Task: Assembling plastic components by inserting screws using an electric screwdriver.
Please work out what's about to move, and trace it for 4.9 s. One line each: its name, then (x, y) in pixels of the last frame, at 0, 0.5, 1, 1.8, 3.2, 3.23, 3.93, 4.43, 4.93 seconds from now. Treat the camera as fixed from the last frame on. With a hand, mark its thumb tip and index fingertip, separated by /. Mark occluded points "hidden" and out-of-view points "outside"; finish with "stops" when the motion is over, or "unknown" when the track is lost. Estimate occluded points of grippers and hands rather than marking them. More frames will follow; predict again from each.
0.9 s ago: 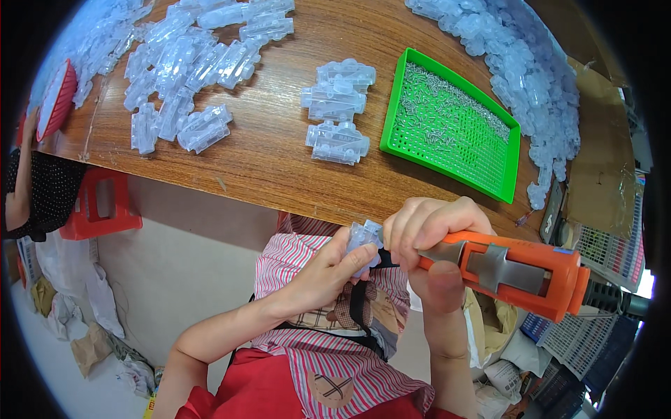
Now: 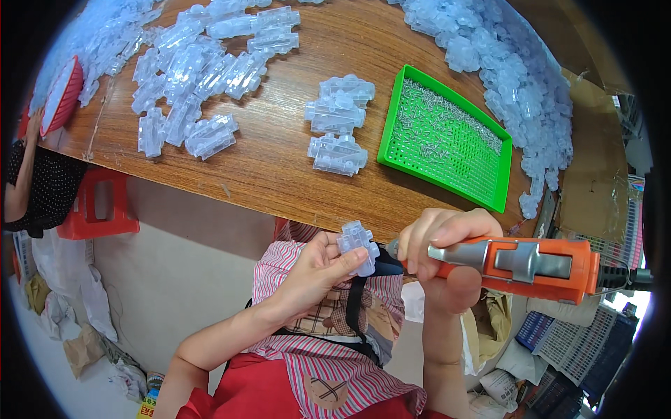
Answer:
orange electric screwdriver: (514, 266) (493, 274) (480, 288) (506, 264) (545, 121) (536, 114) (550, 64) stops
translucent plastic component: (358, 247) (359, 245) (359, 245) (345, 238) (372, 230) (378, 225) (445, 224) (452, 237) (442, 235)
left hand: (361, 248)/(353, 243) (363, 250)/(354, 242) (363, 249)/(355, 242) (350, 241)/(335, 231) (377, 246)/(367, 208) (383, 242)/(374, 199) (434, 215)/(430, 185) (426, 246)/(433, 207) (408, 237)/(439, 178)
right hand: (461, 272)/(438, 227) (437, 283)/(414, 241) (393, 308)/(396, 241) (470, 281)/(427, 231) (536, 139)/(529, 108) (525, 127)/(523, 104) (456, 242)/(456, 212) (449, 264)/(471, 222) (447, 257)/(455, 223)

